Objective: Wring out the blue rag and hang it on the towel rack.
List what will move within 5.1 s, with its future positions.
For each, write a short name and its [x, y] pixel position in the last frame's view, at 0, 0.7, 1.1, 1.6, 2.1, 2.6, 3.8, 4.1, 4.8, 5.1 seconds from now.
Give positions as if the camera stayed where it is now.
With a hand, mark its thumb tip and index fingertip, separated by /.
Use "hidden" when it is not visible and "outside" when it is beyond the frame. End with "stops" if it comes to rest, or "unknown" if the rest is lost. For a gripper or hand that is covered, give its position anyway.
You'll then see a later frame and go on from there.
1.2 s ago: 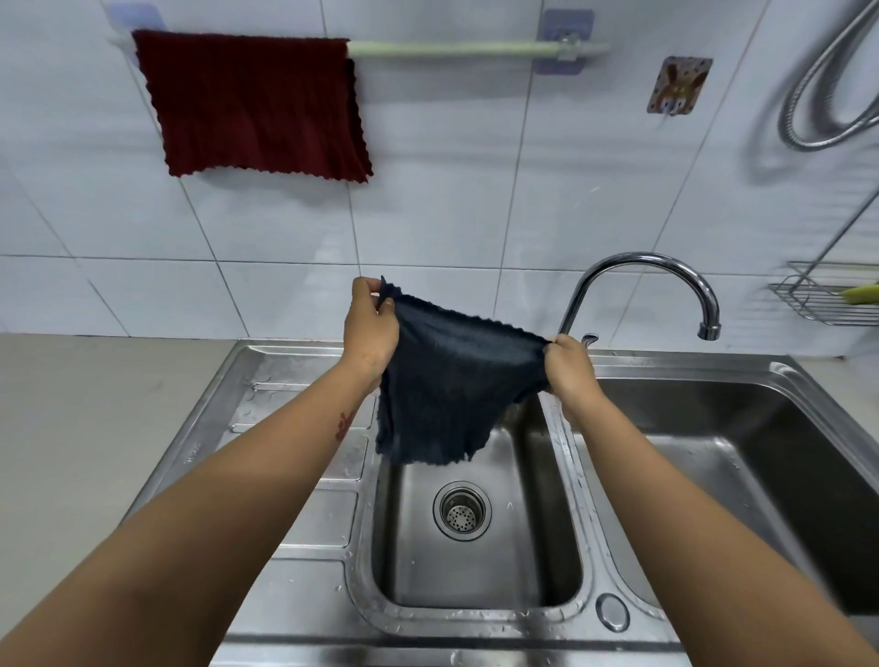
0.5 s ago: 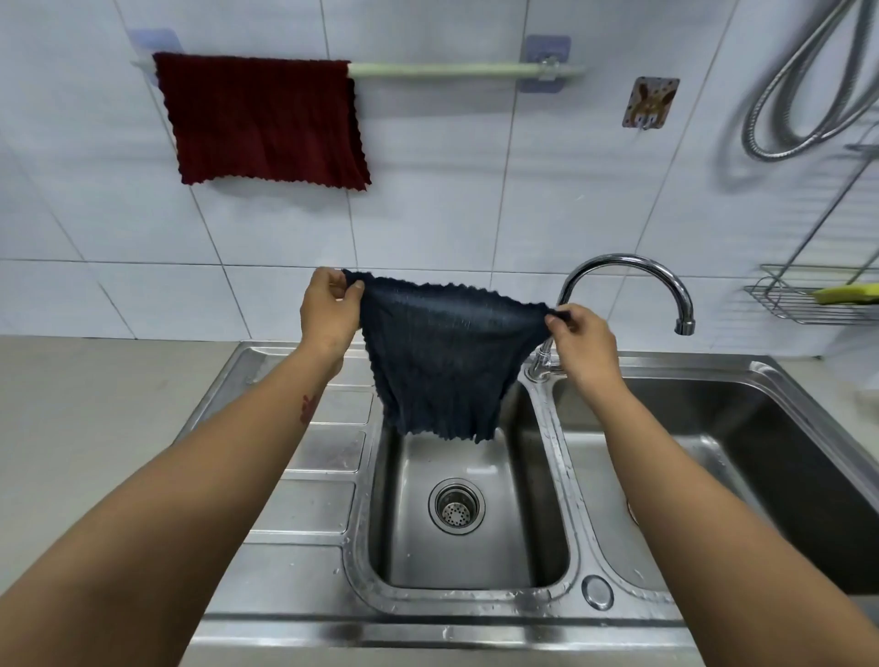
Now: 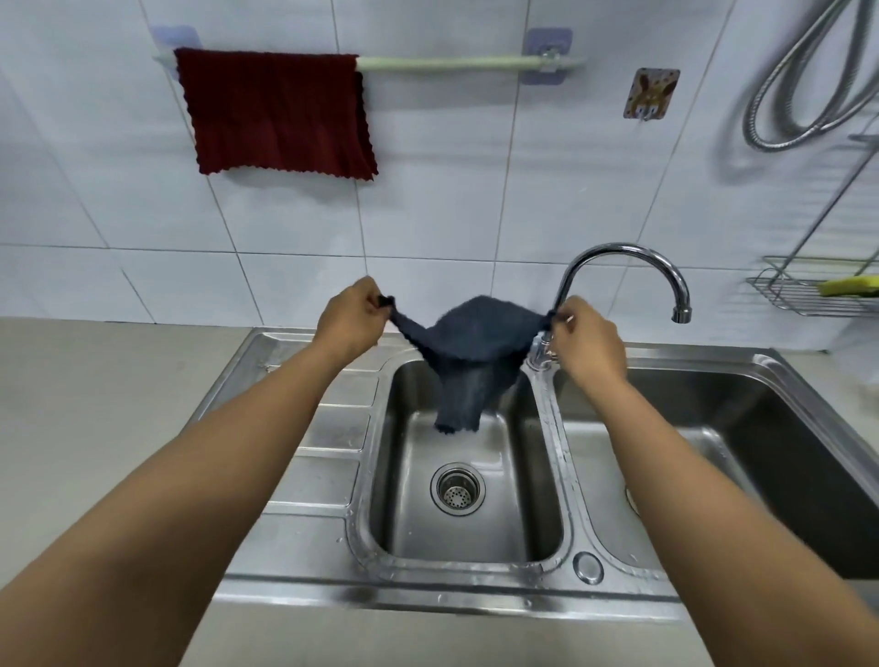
dark blue rag: [472, 352] [486, 354] [457, 305] [431, 195] [433, 68] [435, 117] [438, 112] stops
left hand: [385, 305]/[376, 309] [383, 283]/[373, 299] [358, 224]/[356, 235] [327, 109]/[327, 114] outside [385, 39]/[368, 47] [375, 59]/[374, 53] [369, 81]/[370, 51] [394, 141]/[401, 166] [393, 146]/[393, 152]
right hand: [572, 308]/[571, 313] [602, 298]/[604, 308] [574, 249]/[564, 256] [543, 146]/[528, 138] [502, 14]/outside [469, 43]/[508, 42] [490, 45]/[506, 56] [497, 61]/[508, 54] [504, 137]/[516, 159] [514, 141]/[519, 158]

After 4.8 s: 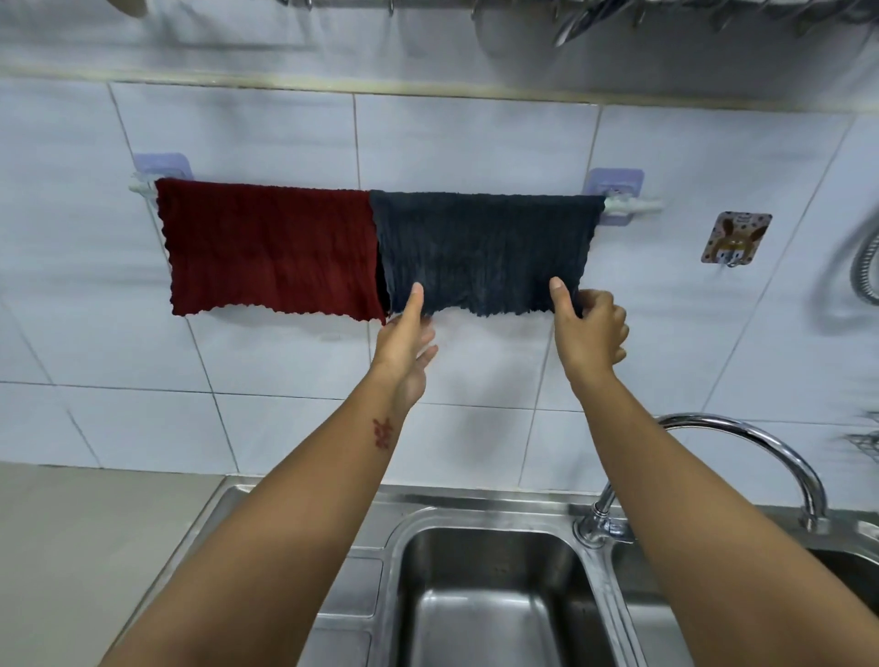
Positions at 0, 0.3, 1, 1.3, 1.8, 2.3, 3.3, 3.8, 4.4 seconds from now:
left hand: [423, 285]/[428, 308] [422, 292]/[421, 295] [387, 301]/[368, 291] [388, 305]/[381, 299] [365, 306]/[359, 307] [354, 306]/[355, 308] [369, 306]/[376, 299] [360, 286]/[366, 305] [355, 304]/[360, 317]
right hand: [559, 280]/[569, 302] [573, 288]/[583, 310] [606, 297]/[607, 301] [605, 303]/[600, 305] [599, 305]/[600, 310] [600, 306]/[601, 319] [587, 316]/[581, 302] [593, 287]/[599, 312] [596, 311]/[592, 318]

